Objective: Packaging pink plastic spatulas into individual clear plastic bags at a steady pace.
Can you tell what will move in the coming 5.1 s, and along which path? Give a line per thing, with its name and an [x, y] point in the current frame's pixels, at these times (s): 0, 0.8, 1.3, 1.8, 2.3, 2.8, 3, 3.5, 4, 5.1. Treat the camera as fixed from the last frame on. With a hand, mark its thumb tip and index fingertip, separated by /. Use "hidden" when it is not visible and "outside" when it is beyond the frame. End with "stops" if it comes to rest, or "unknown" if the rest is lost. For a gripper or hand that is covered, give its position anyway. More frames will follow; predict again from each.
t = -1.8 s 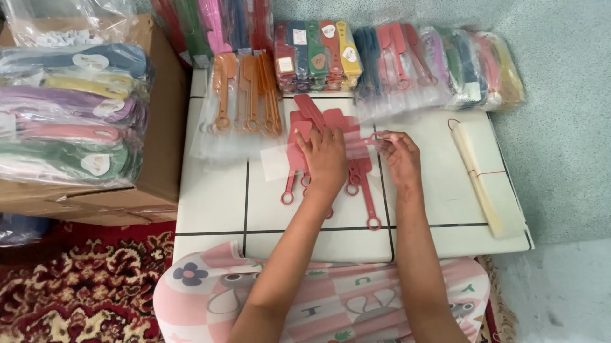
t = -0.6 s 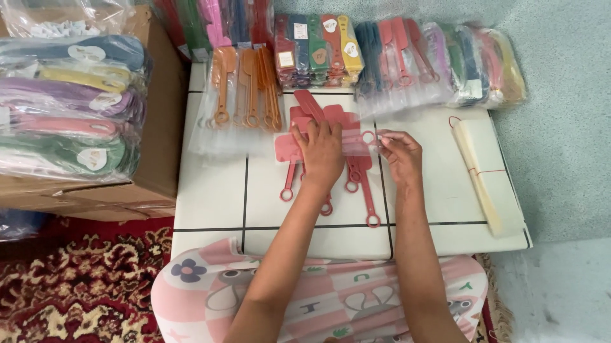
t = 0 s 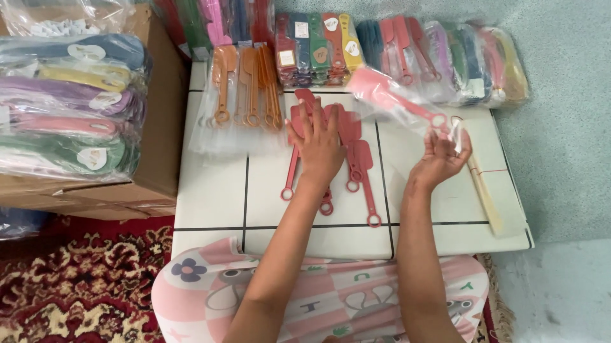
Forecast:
pink plastic spatula: [396, 99] [424, 54] [405, 61] [401, 57] stops
clear plastic bag: [404, 104] [430, 64] [413, 73] [406, 69] stops
clear plastic bag: hidden hidden hidden hidden hidden hidden hidden [376, 151] [347, 134] [335, 135]
left hand: [341, 150]/[334, 110] [346, 148]/[332, 113] [345, 146]/[332, 117] [346, 146]/[333, 119] [342, 143]/[331, 119] [335, 141]/[325, 121] [336, 142]/[326, 123] [342, 147]/[334, 130] [330, 125]/[332, 119] [307, 121]/[295, 99]
right hand: [445, 135]/[467, 132] [444, 96]/[473, 96] [434, 93]/[438, 88] [404, 103]/[425, 80] [406, 98]/[447, 86] [401, 153]/[413, 141] [383, 168]/[388, 150] [395, 155]/[394, 152] [435, 139]/[369, 133] [395, 136]/[389, 138]

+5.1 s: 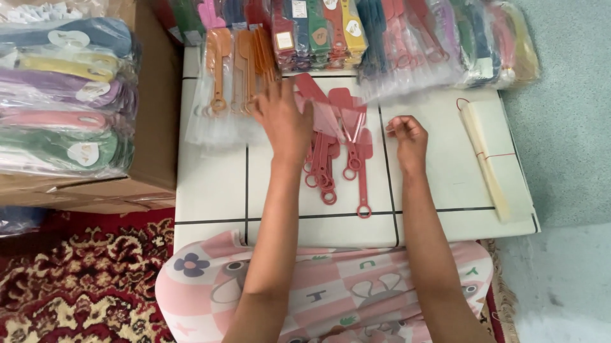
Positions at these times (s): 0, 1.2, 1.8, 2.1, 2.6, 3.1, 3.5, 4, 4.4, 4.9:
pink plastic spatula: [326, 105] [342, 103] [412, 131] [398, 120] [416, 113] [413, 114] [412, 116] [407, 116] [400, 118] [399, 120]
clear plastic bag: [336, 119] [319, 113] [347, 131] [335, 141] [334, 138] [333, 139] [333, 140] [334, 138] [334, 138] [339, 139]
left hand: [307, 105]/[294, 81] [313, 100]/[313, 98] [346, 122]/[347, 118] [356, 124]/[358, 118] [341, 124]/[344, 120] [345, 126]/[349, 123] [347, 127]/[350, 126] [346, 128]/[347, 122] [352, 131]/[349, 107] [369, 148]/[364, 113]
right hand: [398, 118]/[392, 121] [358, 128]/[360, 126] [467, 138]/[459, 132] [406, 116]/[409, 111] [411, 115]/[410, 116] [410, 118]/[406, 121] [407, 122]/[404, 120] [400, 124]/[398, 121] [396, 123]/[397, 119] [402, 123]/[404, 127]

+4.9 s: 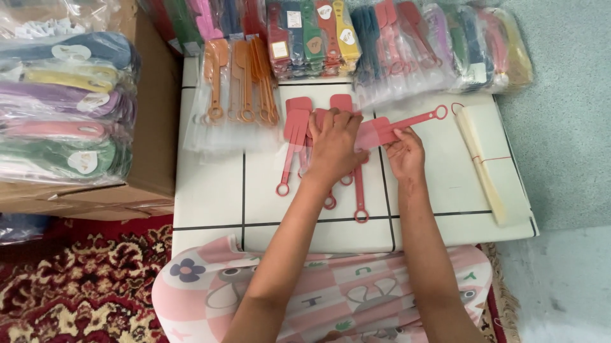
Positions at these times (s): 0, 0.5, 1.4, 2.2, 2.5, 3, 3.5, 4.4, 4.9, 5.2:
pink plastic spatula: [393, 127] [384, 128] [373, 134] [369, 132] [361, 134] [347, 141] [350, 128] [335, 129] [324, 134] [319, 136]
clear plastic bag: [334, 146] [334, 144] [327, 151] [324, 141] [323, 141] [325, 147] [320, 132] [319, 133] [327, 135] [328, 137]
left hand: [363, 155]/[359, 120] [362, 153]/[359, 121] [362, 152]/[356, 125] [363, 153]/[352, 115] [340, 143]/[337, 126] [341, 141]/[344, 135] [321, 135]/[324, 118] [323, 134]/[329, 122] [330, 140]/[338, 123] [332, 144]/[339, 125]
right hand: [397, 129]/[399, 132] [402, 122]/[392, 117] [417, 119]/[427, 116] [412, 121]/[422, 119] [406, 121]/[412, 120] [394, 126]/[396, 123] [402, 123]/[404, 122] [395, 124]/[390, 122] [386, 127]/[377, 125] [382, 130]/[374, 129]

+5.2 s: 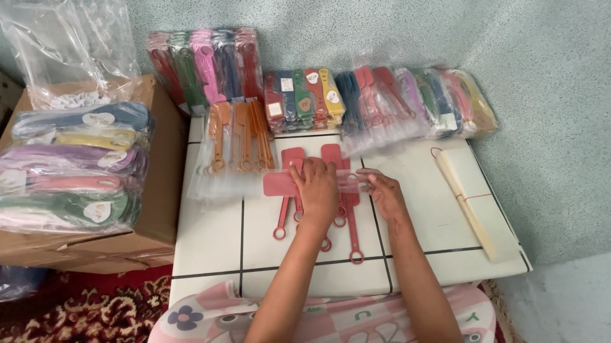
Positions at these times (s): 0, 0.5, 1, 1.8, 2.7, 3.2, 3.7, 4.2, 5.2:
pink plastic spatula: [311, 182] [310, 180] [366, 141] [393, 102] [394, 105] [385, 94] stops
clear plastic bag: [320, 182] [319, 180] [376, 146] [398, 112] [398, 116] [391, 104] stops
left hand: [324, 188]/[330, 171] [322, 184]/[326, 167] [301, 171]/[292, 159] [312, 178]/[301, 166] [314, 178]/[303, 169] [313, 179]/[304, 169] [315, 180]/[305, 169] [317, 190]/[310, 183] [320, 188]/[308, 175]
right hand: [369, 174]/[362, 174] [366, 179]/[362, 174] [406, 170]/[413, 166] [410, 147]/[422, 136] [410, 152]/[423, 145] [402, 148]/[429, 137] [388, 144]/[422, 132] [389, 171]/[401, 164] [391, 176]/[393, 163]

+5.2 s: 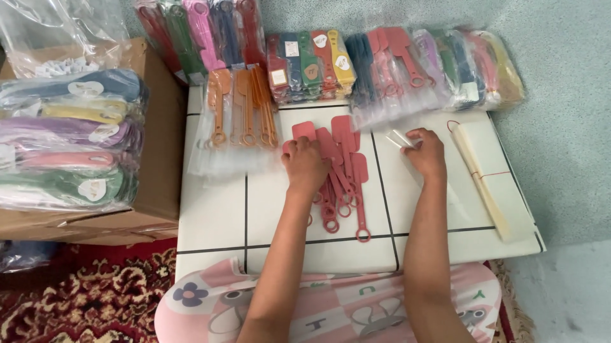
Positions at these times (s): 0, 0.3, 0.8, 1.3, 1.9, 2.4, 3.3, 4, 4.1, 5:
clear plastic bag: [423, 170] [406, 160] [370, 160] [324, 148] [340, 129] [341, 134] [346, 135] [344, 130] [342, 130] [338, 139]
left hand: [328, 162]/[316, 148] [338, 157]/[331, 144] [357, 151]/[358, 145] [269, 117]/[266, 113] [296, 131]/[295, 122] [297, 127]/[296, 124] [312, 131]/[309, 127] [309, 133]/[305, 127] [310, 133]/[305, 127] [296, 139]/[286, 124]
right hand: [404, 150]/[407, 135] [390, 155]/[392, 127] [359, 172]/[352, 148] [368, 158]/[368, 151] [393, 128]/[392, 123] [400, 122]/[397, 126] [407, 118]/[403, 126] [388, 131]/[392, 123] [382, 136]/[385, 126] [403, 121]/[398, 129]

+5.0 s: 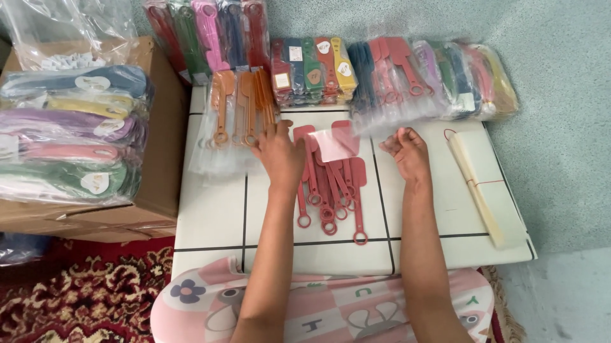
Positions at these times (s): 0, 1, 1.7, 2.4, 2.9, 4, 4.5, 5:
clear plastic bag: [339, 143] [321, 175] [326, 170] [306, 140] [321, 75] [343, 96] [336, 127] [334, 132]
narrow pink plastic spatula: hidden hidden hidden [345, 155] [376, 105] [449, 68] [418, 88] [391, 99]
left hand: [299, 142]/[289, 127] [343, 163]/[342, 163] [343, 162]/[345, 155] [308, 118]/[309, 115] [316, 62]/[316, 61] [351, 97]/[349, 91] [355, 115]/[359, 110] [360, 110]/[365, 106]
right hand: [403, 128]/[398, 136] [362, 162]/[361, 158] [357, 161]/[355, 150] [343, 166]/[346, 144] [374, 130]/[376, 106] [483, 57]/[474, 68] [438, 70]/[439, 70] [442, 63]/[461, 54]

